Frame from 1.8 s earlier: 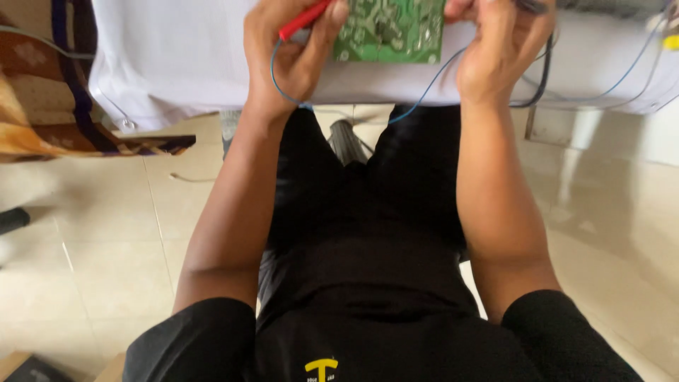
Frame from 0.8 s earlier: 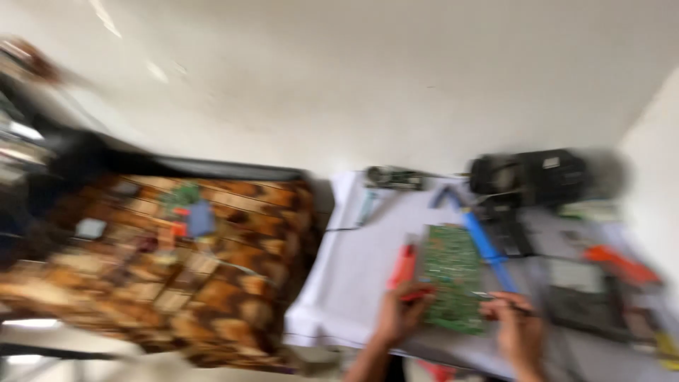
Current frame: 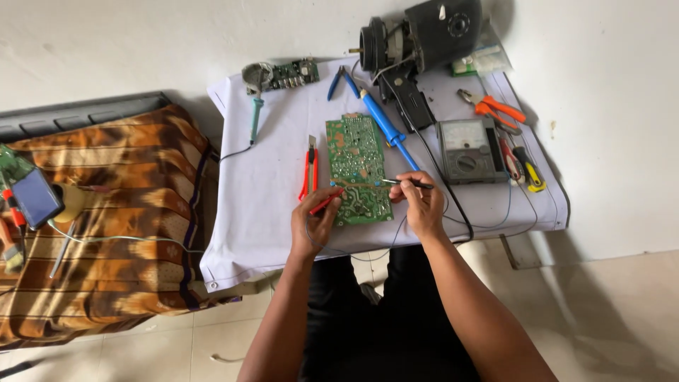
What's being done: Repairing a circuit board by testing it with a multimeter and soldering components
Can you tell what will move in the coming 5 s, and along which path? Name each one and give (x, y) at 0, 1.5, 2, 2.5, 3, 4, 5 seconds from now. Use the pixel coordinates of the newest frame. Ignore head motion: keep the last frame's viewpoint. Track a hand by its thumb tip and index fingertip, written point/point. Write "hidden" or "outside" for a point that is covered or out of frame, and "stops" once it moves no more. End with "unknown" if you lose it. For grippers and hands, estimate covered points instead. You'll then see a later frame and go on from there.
red multimeter probe: (324, 204) (339, 214) stops
left hand: (339, 198)/(341, 190) (355, 210)/(357, 199) stops
right hand: (404, 180)/(398, 178) (392, 191)/(389, 186) stops

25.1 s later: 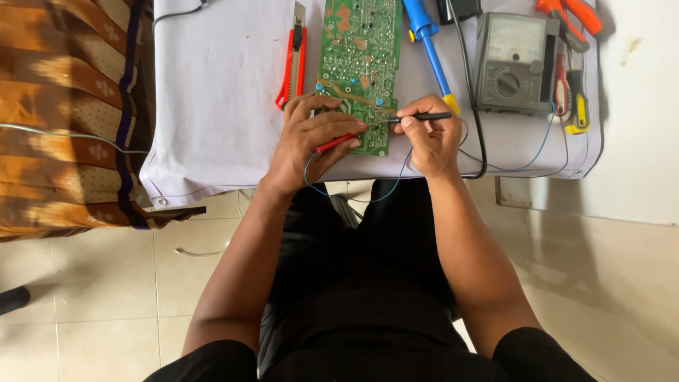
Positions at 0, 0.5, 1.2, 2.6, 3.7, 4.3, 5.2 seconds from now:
black multimeter probe: (423, 117) (425, 114) hidden (429, 105) (434, 107) (433, 110) (429, 116)
left hand: (359, 141)/(363, 126) (359, 138)/(362, 125) (363, 145)/(363, 140) (358, 145)/(359, 134) (352, 132)/(356, 117) (358, 138)/(367, 122) (359, 136)/(366, 121)

